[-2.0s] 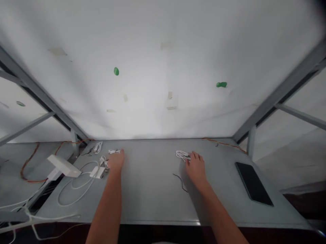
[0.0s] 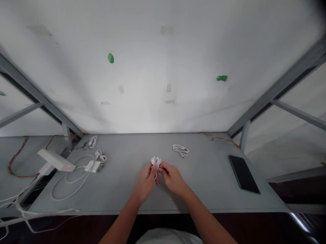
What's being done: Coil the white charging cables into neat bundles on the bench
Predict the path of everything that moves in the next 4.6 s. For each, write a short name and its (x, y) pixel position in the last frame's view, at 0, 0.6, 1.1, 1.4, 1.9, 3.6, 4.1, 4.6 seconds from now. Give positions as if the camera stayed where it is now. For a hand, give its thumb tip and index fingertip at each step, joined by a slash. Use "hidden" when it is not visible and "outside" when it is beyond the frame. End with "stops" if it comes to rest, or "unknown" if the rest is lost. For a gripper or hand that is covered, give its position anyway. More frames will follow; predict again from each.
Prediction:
white charging cable: (156, 163) (160, 167) (191, 146) (191, 144) (194, 146) stops
white charging cable: (101, 157) (101, 157) (97, 156) (109, 151) (153, 159) hidden (135, 165) (147, 152)
black twist tie: hidden (182, 173) (196, 171) stops
left hand: (157, 165)/(160, 167) (160, 165)/(161, 166) (110, 155)/(105, 154) (114, 155)/(115, 153) (153, 161)/(151, 162) unknown
right hand: (159, 168)/(159, 175) (185, 169)/(188, 173) (192, 144)/(193, 144) (186, 151)/(186, 150) (156, 162)/(155, 165) unknown

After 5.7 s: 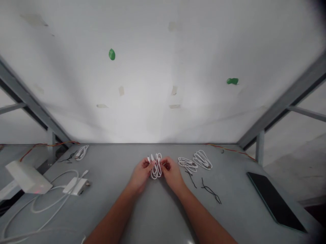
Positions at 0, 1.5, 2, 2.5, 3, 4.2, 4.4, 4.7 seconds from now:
white charging cable: (155, 166) (157, 169) (157, 162) (153, 160) (153, 163) (160, 161) stops
left hand: (156, 161)/(154, 164) (148, 156)/(150, 162) (133, 151)/(136, 154) (124, 148)/(126, 149) unknown
right hand: (158, 164)/(159, 164) (163, 161)/(163, 160) (176, 153)/(176, 151) (187, 151)/(188, 150) (230, 149)/(233, 149) (166, 167)/(164, 164) (167, 166)/(165, 164) (168, 164)/(168, 162)

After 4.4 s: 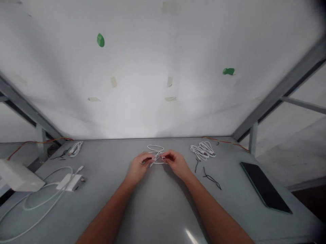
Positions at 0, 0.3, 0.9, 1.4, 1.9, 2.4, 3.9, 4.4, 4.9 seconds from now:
white charging cable: (156, 155) (156, 155) (156, 163) (157, 161) (152, 158) (155, 161) (161, 158) (159, 161) (152, 153)
left hand: (154, 159)/(155, 160) (151, 156)/(152, 156) (130, 154)/(129, 162) (153, 153)/(154, 155) (146, 148)/(145, 153) (147, 149)/(147, 153) (156, 154)/(158, 155) (156, 154)/(156, 161) (148, 150)/(149, 153)
right hand: (163, 159)/(161, 157) (165, 157)/(165, 155) (177, 161)/(180, 157) (161, 154)/(160, 156) (160, 155)/(160, 150) (160, 162)/(159, 155) (164, 151)/(165, 154) (164, 154)/(164, 156) unknown

